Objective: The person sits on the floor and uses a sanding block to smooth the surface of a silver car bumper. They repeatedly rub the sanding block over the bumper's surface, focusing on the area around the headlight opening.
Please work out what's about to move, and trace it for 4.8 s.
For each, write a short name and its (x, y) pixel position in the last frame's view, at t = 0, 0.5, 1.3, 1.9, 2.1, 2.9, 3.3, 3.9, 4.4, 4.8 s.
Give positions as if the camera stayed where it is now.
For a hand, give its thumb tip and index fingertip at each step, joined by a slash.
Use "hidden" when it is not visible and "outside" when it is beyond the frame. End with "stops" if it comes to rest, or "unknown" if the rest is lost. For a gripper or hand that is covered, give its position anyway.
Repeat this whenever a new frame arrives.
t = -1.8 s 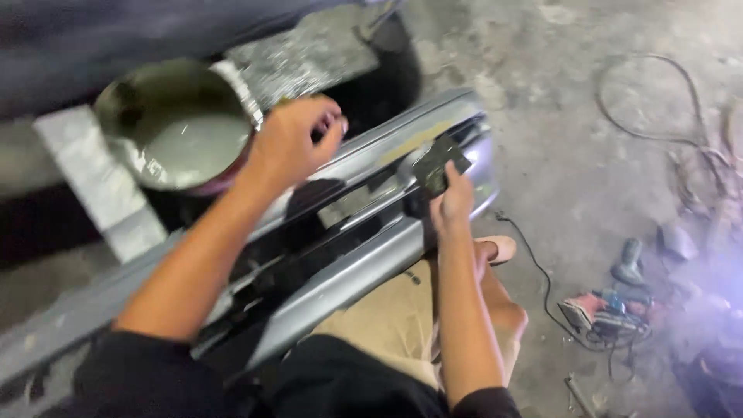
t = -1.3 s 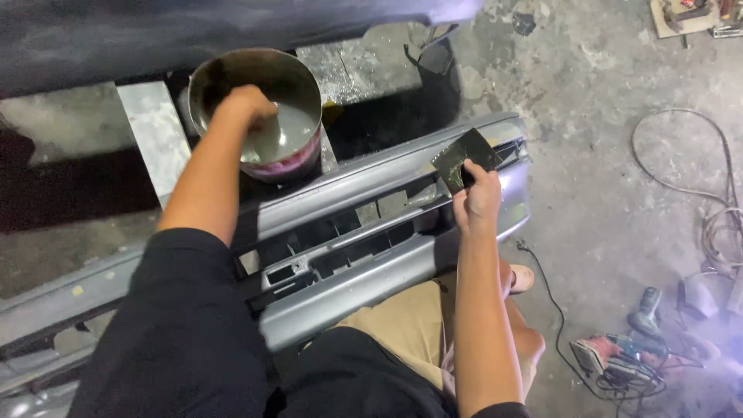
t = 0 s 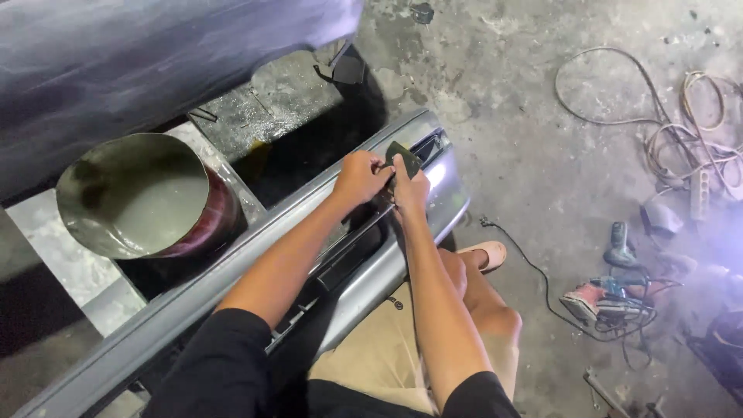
dark sandpaper-wrapped sanding block: (402, 159) (395, 163) (415, 158) (411, 169) (410, 173) (408, 174) (402, 176) (403, 193) (388, 189) (331, 185)
left hand: (390, 170)/(384, 172) (390, 160)/(384, 159) (395, 156)/(397, 131) (441, 115)/(424, 80) (423, 109)/(401, 72) (406, 168)/(405, 127) (391, 144)/(402, 139) (399, 170)/(402, 166) (383, 165)/(384, 164) (325, 158)/(333, 158)
right hand: (391, 156)/(394, 168) (392, 151)/(398, 158) (424, 153)/(418, 164) (425, 150)/(400, 135) (423, 166)/(399, 149) (433, 165)/(411, 152) (418, 169)/(400, 160) (411, 169)/(395, 175) (381, 180)/(378, 189) (337, 194)/(329, 188)

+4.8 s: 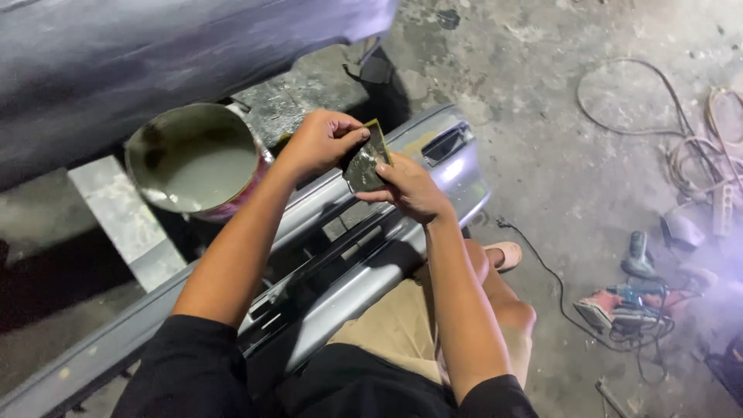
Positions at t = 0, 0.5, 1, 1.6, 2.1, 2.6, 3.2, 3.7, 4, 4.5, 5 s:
dark sandpaper-wrapped sanding block: (367, 159) (279, 160) (250, 145) (296, 153) (332, 159) (415, 157) (416, 150) (420, 137) (407, 150) (420, 139) (436, 125)
left hand: (363, 133)/(369, 135) (231, 140)/(256, 138) (227, 129)/(236, 141) (206, 131)/(209, 122) (323, 136)/(312, 151) (389, 135)/(379, 125) (397, 153)/(375, 138) (385, 144)/(375, 136) stops
right hand: (374, 165)/(365, 161) (283, 151)/(282, 155) (257, 162)/(251, 144) (205, 185)/(185, 174) (333, 153)/(346, 122) (425, 173)/(417, 144) (415, 167)/(413, 142) (420, 149)/(419, 130) (406, 165)/(396, 148) (418, 159)/(409, 137) (441, 136)/(427, 142)

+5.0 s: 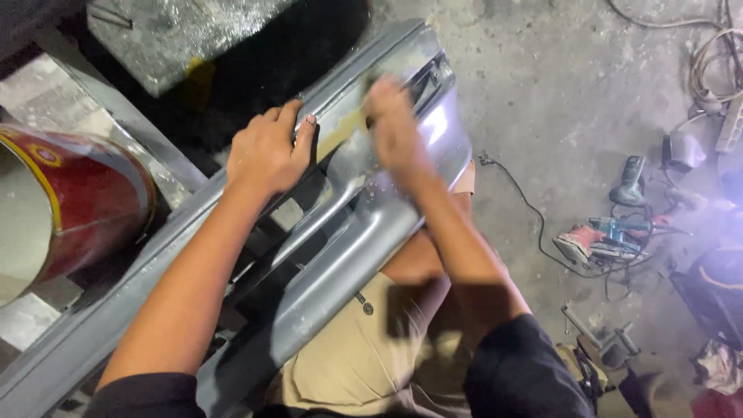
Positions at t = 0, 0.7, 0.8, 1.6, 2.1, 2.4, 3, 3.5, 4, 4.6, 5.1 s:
dark sandpaper-wrapped sanding block: (381, 93) (398, 75) (356, 110) (373, 101) (390, 93) (403, 79) (396, 85) (411, 71) (395, 84) (402, 81) (408, 73)
right hand: (390, 110)/(367, 124) (396, 96)/(389, 73) (358, 142)/(337, 118) (364, 97)/(369, 87) (400, 118)/(380, 93) (404, 110)/(393, 79) (395, 109)/(379, 89) (400, 96)/(398, 72) (391, 108)/(379, 81) (397, 105)/(387, 79) (398, 100)/(400, 72)

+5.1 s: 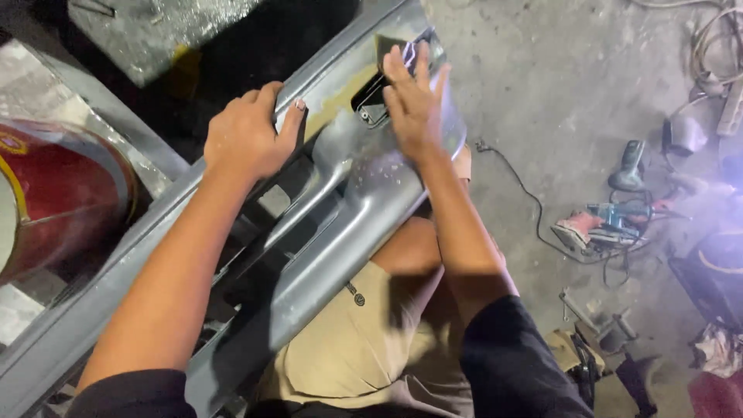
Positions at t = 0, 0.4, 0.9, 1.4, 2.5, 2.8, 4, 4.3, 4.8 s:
dark sandpaper-wrapped sanding block: (395, 56) (385, 67) (383, 67) (380, 69) (404, 73) (379, 75) (432, 37) (406, 67) (379, 75)
right hand: (385, 84)/(386, 55) (381, 96)/(367, 73) (379, 93)/(373, 72) (378, 100)/(364, 71) (425, 54)/(423, 45) (361, 73)/(388, 51) (418, 17)/(439, 46) (395, 76)/(414, 60) (365, 71)/(377, 68)

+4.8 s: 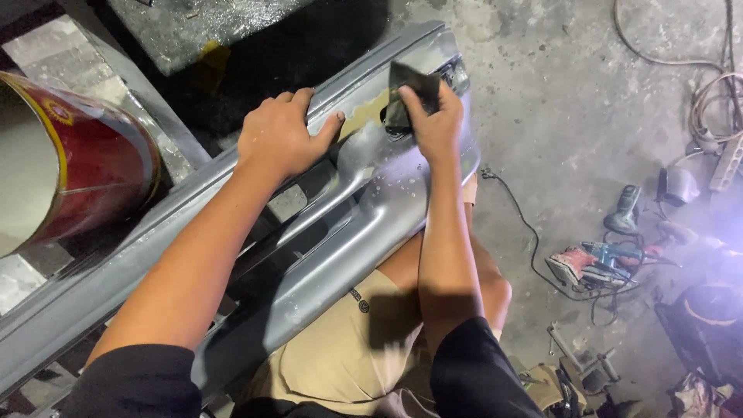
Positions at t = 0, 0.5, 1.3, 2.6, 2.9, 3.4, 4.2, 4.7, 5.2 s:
dark sandpaper-wrapped sanding block: (411, 94) (414, 93) (407, 97) (393, 104) (393, 102) (405, 94) (410, 89) (402, 101) (416, 85)
left hand: (338, 115)/(311, 96) (338, 114)/(310, 91) (340, 114)/(311, 91) (338, 114)/(310, 93) (338, 114)/(310, 94) (337, 113)/(309, 92) (337, 114)/(309, 94) (299, 142)/(293, 100) (47, 151)/(12, 181)
right hand: (399, 88)/(409, 87) (405, 90)/(414, 92) (397, 96)/(418, 95) (384, 101)/(393, 102) (394, 92)/(405, 89) (398, 88)/(409, 95) (395, 93)/(404, 100) (399, 92)/(409, 95) (400, 88)/(404, 90)

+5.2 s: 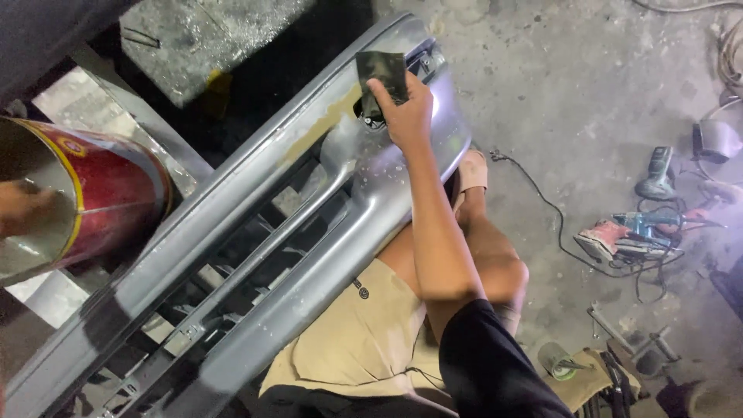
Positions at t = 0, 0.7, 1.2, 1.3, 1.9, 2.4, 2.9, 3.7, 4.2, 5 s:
dark sandpaper-wrapped sanding block: (382, 79) (374, 87) (381, 78) (376, 82) (375, 80) (368, 86) (360, 89) (358, 87) (363, 90) (415, 70)
left hand: (82, 191)/(59, 220) (243, 74)/(262, 111) (336, 36)/(350, 73) (341, 29)/(355, 67) (337, 30)/(349, 69) (330, 113)/(300, 83) (324, 109)/(302, 85) stops
right hand: (366, 84)/(373, 86) (365, 84)/(375, 92) (365, 84)/(372, 84) (363, 84)/(368, 87) (359, 82)/(374, 96) (359, 86)/(369, 93) (353, 91)/(367, 92) (354, 89)/(378, 86) (356, 89)/(377, 89) (405, 58)/(424, 58)

